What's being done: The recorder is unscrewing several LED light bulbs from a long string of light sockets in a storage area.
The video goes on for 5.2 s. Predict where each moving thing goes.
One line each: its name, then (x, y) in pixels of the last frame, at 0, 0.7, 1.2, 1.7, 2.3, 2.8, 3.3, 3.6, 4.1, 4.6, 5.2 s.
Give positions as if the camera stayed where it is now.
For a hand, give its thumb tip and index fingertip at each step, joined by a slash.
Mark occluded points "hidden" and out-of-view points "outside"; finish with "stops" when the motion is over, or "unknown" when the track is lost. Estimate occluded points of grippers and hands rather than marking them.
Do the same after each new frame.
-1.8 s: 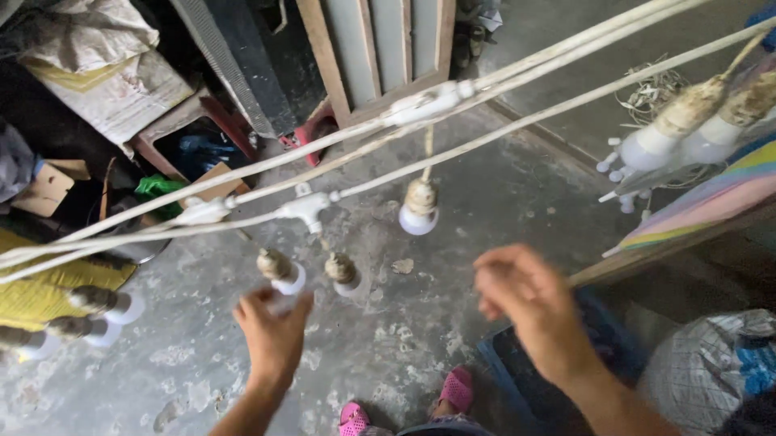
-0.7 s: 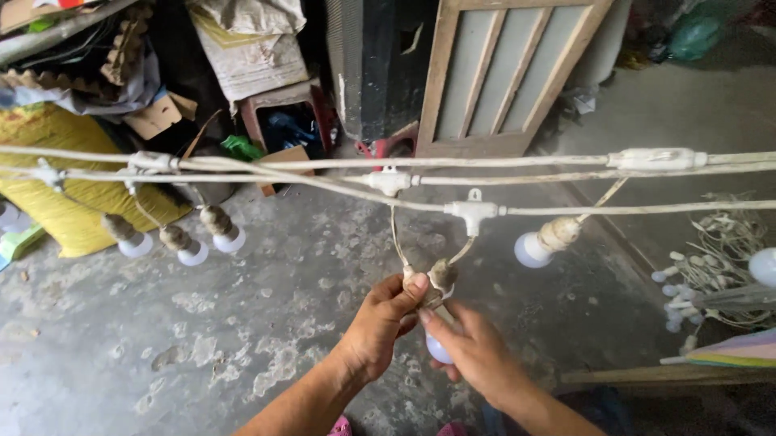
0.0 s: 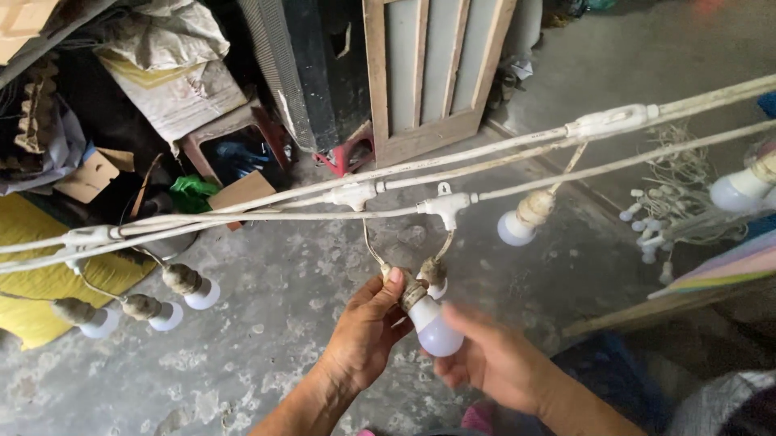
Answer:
white LED bulb: (435, 328) (445, 330) (424, 313) (346, 320) (66, 390) outside outside outside outside outside outside
dirty hanging bulb socket: (407, 289) (364, 280) (408, 261) (408, 261) hidden hidden hidden hidden hidden hidden hidden
left hand: (393, 272)/(414, 279) (393, 274)/(386, 267) (368, 297)/(370, 297) (272, 409)/(268, 403) outside outside outside outside outside outside outside
right hand: (452, 306)/(429, 322) (425, 348)/(437, 314) (418, 332)/(415, 312) (339, 328)/(335, 320) outside outside outside outside outside outside outside

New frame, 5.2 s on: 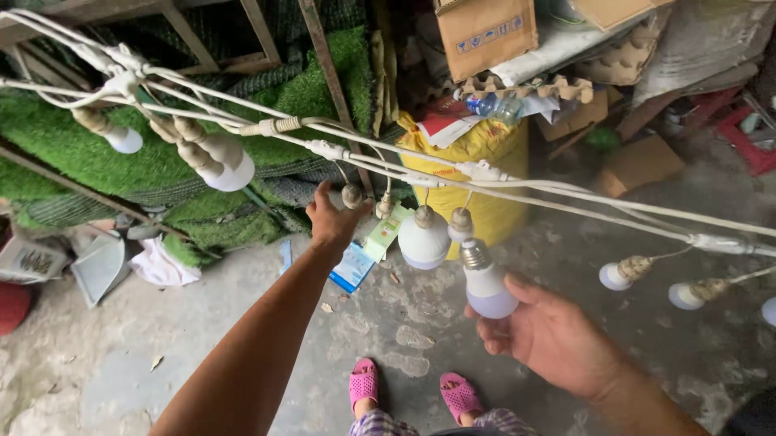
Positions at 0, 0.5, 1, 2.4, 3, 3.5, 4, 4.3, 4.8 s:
white LED bulb: (487, 286) (413, 274) (403, 250) (385, 242) (384, 244) (369, 246) (341, 229) (354, 214) (372, 208)
dirty hanging bulb socket: (352, 196) (362, 215) (384, 210) (368, 207) (367, 207) (361, 210) (345, 199) (350, 194) (366, 193)
left hand: (370, 204)/(326, 184) (369, 205)/(368, 200) (377, 188)/(392, 199) (368, 193)/(381, 200) (362, 191)/(378, 196) (360, 195)/(376, 198) (356, 209)/(358, 196) (360, 204)/(356, 182) (366, 226)/(352, 205)
right hand: (514, 278)/(477, 291) (424, 269)/(409, 273) (380, 256)/(409, 245) (405, 224)/(376, 247) (392, 230)/(394, 237) (377, 235)/(366, 245) (442, 313)/(437, 314) (521, 338)/(511, 341) (623, 308)/(619, 315)

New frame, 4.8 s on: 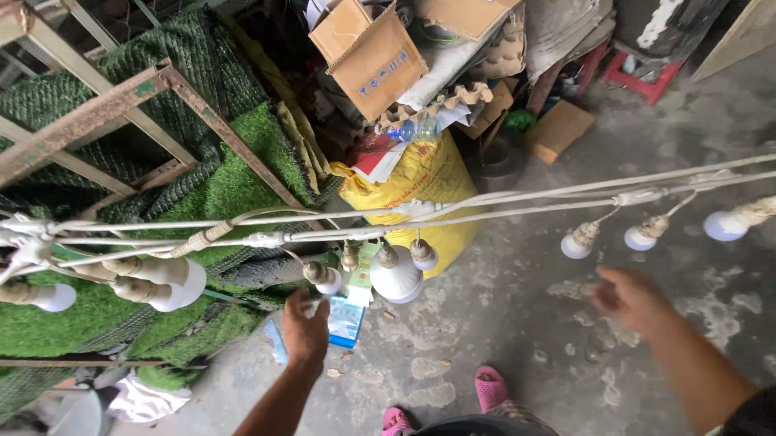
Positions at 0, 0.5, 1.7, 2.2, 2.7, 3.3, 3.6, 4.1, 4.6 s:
white LED bulb: (639, 239) (631, 240) (670, 312) (696, 327) outside outside outside outside outside
dirty hanging bulb socket: (655, 225) (651, 227) (622, 286) (620, 295) (556, 253) (510, 223) (510, 223) hidden hidden
left hand: (330, 303)/(307, 287) (453, 337)/(451, 328) (647, 273)/(647, 283) (643, 271)/(645, 284) (590, 251)/(582, 260) (629, 271)/(608, 286) outside outside outside
right hand: (604, 270)/(604, 277) (625, 234)/(642, 226) (684, 313)/(626, 305) (671, 319)/(659, 319) (731, 358)/(775, 344) outside outside outside outside

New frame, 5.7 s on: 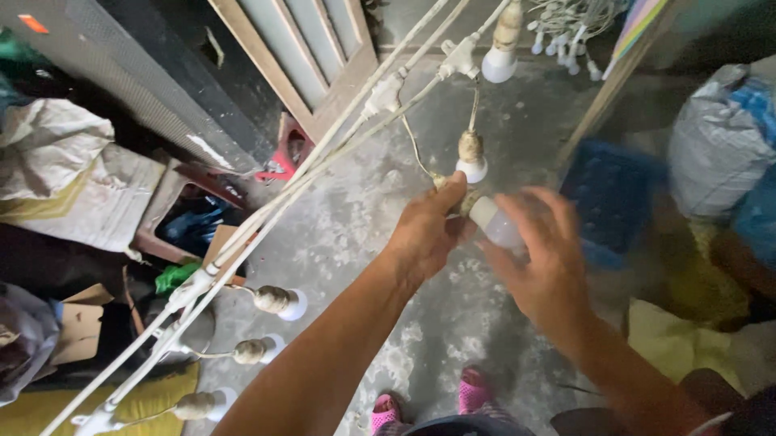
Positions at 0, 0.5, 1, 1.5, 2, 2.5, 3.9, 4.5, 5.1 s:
white LED bulb: (500, 224) (500, 225) (524, 208) (512, 194) (496, 210) (462, 207) (469, 73) stops
white LED bulb: (498, 64) (498, 64) (498, 64) (498, 64) (498, 64) (498, 64) (498, 64) (498, 64) outside
dirty hanging bulb socket: (458, 197) (463, 202) (479, 183) (468, 174) (460, 187) (447, 171) outside stops
dirty hanging bulb socket: (508, 24) (508, 24) (508, 24) (508, 24) (508, 24) (508, 24) (508, 24) (508, 24) outside
left hand: (458, 177)/(470, 190) (457, 177)/(472, 194) (470, 167)/(482, 175) (463, 155)/(472, 163) (454, 173)/(459, 176) (458, 188)/(450, 176) (486, 153)/(484, 157) outside outside
right hand: (485, 246)/(502, 197) (486, 250)/(494, 210) (541, 177)/(515, 212) (535, 168)/(506, 206) (503, 203)/(490, 211) (492, 217)/(482, 221) (539, 19)/(535, 30) outside outside

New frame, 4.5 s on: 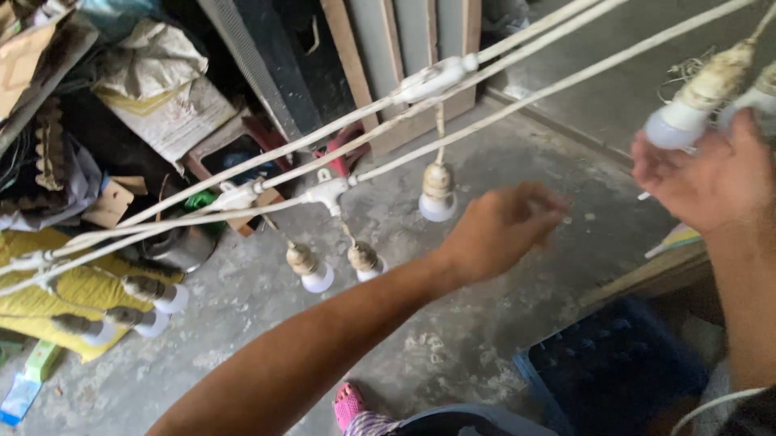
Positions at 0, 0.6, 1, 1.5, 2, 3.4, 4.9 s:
white LED bulb: (675, 126) (576, 153) (562, 164) (590, 164) (588, 163) (540, 231) outside
dirty hanging bulb socket: (715, 80) (598, 87) (589, 87) (611, 88) (609, 85) (607, 53) hidden
left hand: (556, 219)/(555, 209) (601, 48)/(613, 90) (614, 66)/(603, 79) (643, 69)/(604, 72) (647, 66)/(611, 68) (588, 87)/(566, 91) outside
right hand: (743, 112)/(677, 116) (607, 124)/(539, 134) (583, 143)/(557, 140) (627, 150)/(550, 166) (621, 151)/(575, 148) (527, 230)/(542, 218) outside

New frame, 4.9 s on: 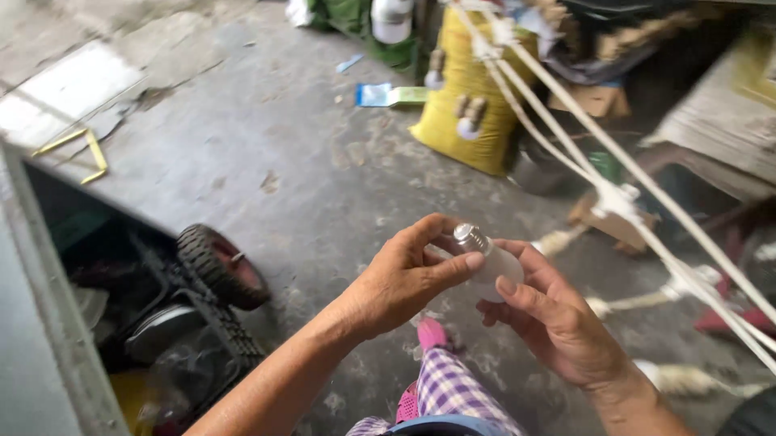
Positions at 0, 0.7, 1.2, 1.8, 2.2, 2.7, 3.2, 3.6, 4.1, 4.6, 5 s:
white LED bulb: (490, 266) (357, 100) (291, 21) outside outside outside outside outside outside outside outside
left hand: (479, 263)/(473, 238) (343, 81)/(350, 88) outside/(296, 14) outside outside outside outside outside outside outside outside
right hand: (513, 279)/(489, 251) (378, 84)/(364, 102) (308, 13)/(300, 30) outside outside outside outside outside outside outside outside

